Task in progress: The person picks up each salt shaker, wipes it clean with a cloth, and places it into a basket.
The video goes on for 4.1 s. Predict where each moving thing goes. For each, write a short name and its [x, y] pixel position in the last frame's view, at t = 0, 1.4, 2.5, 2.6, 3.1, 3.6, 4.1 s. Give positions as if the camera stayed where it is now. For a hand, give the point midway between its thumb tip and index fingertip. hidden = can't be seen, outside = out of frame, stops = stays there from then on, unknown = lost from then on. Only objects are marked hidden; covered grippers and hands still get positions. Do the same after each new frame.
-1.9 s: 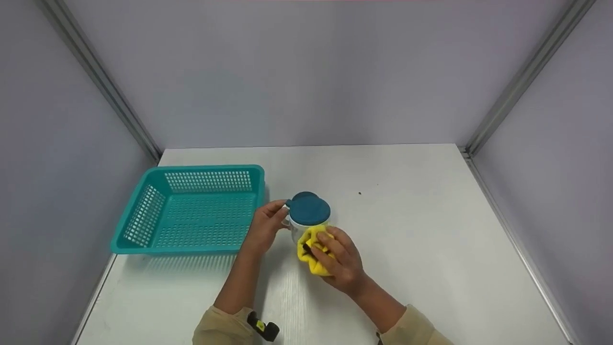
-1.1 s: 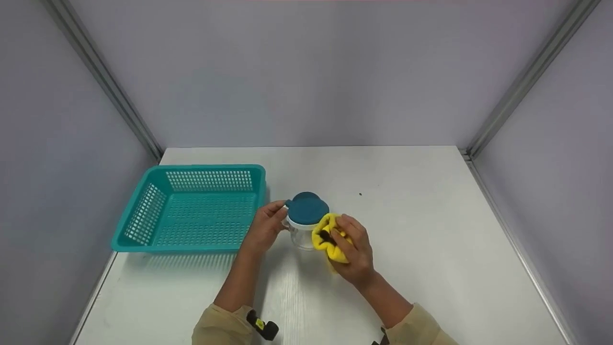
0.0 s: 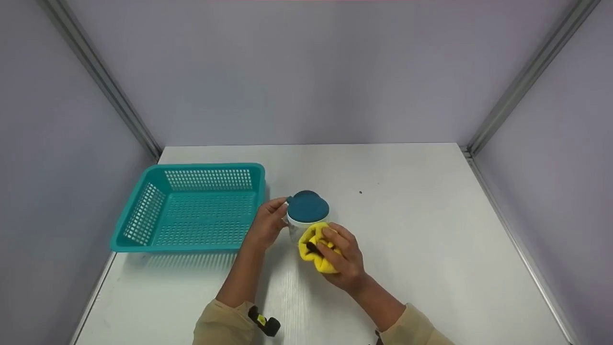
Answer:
clear salt shaker with blue lid: [306, 216] [301, 224] [300, 229] [300, 231] [298, 233] [299, 235] [301, 237]
yellow cloth: [318, 247] [323, 245] [331, 243] [332, 242] [329, 249] [331, 249] [336, 242]
left hand: [289, 204] [288, 206] [292, 211] [292, 211] [293, 212] [294, 216] [296, 217]
right hand: [313, 249] [318, 247] [326, 243] [327, 242] [323, 250] [325, 251] [330, 241]

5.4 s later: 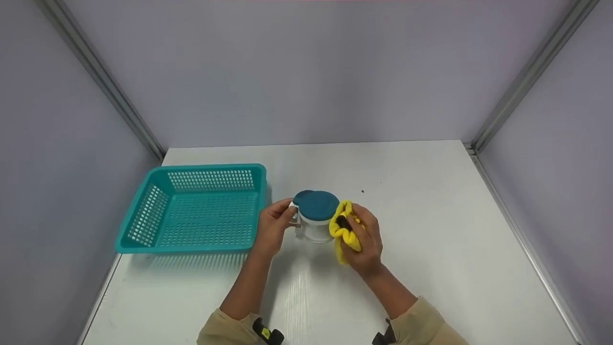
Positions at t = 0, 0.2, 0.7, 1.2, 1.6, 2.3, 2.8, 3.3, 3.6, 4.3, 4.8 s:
yellow cloth: [344, 230] [341, 229] [337, 227] [327, 226] [322, 229] [330, 230] [339, 221] [333, 214] [327, 213] [326, 210] [338, 206]
left hand: [295, 203] [295, 205] [298, 210] [298, 212] [298, 213] [295, 213] [297, 217] [300, 221] [303, 222] [304, 226] [302, 227]
right hand: [342, 224] [340, 225] [334, 223] [321, 225] [315, 231] [325, 230] [337, 216] [327, 207] [320, 207] [315, 199] [327, 193]

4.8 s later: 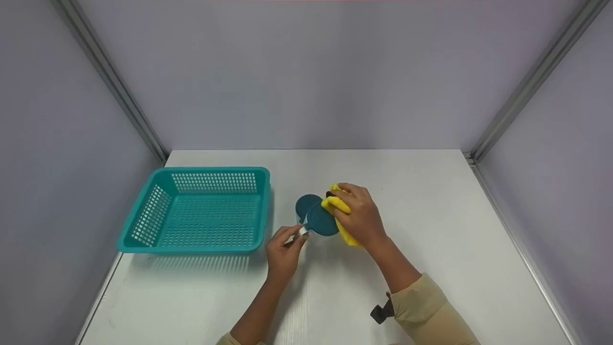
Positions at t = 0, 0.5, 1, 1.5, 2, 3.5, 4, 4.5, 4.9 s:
clear salt shaker with blue lid: [323, 221] [321, 220] [313, 218] [307, 218] [298, 212] [238, 196] [242, 200] [244, 205] [243, 206]
yellow cloth: [340, 211] [350, 211] [362, 222] [368, 240] stops
left hand: [304, 231] [299, 229] [293, 226] [287, 225] [277, 220] [222, 201] [227, 199] [229, 203] [232, 215]
right hand: [329, 198] [340, 197] [353, 208] [358, 224] stops

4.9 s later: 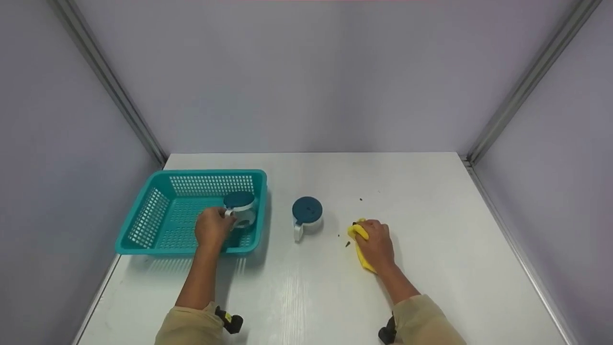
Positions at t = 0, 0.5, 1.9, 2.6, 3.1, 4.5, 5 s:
left hand: [230, 218] [232, 228] [238, 211] [294, 199] [297, 208] [298, 221] [297, 222]

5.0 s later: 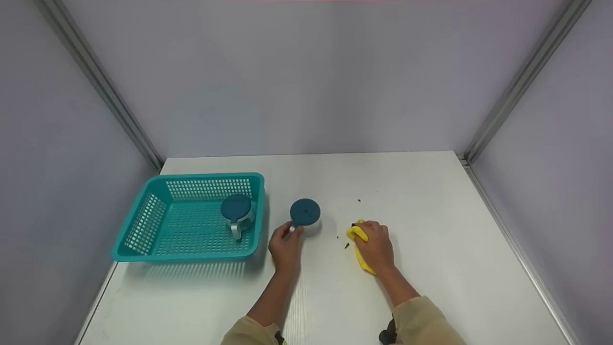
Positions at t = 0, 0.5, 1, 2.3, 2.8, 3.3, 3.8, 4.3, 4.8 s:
clear salt shaker with blue lid: [306, 217] [305, 217] [305, 218] [317, 211] [316, 208] stops
yellow cloth: [360, 244] [360, 244] [360, 244] [351, 229] [341, 224] [325, 228] [320, 235] [316, 243] [316, 243]
left hand: [295, 225] [294, 224] [293, 225] [300, 216] stops
right hand: [354, 230] [354, 230] [354, 230] [350, 215] [336, 218] [317, 228] [310, 236] [304, 245] [305, 244]

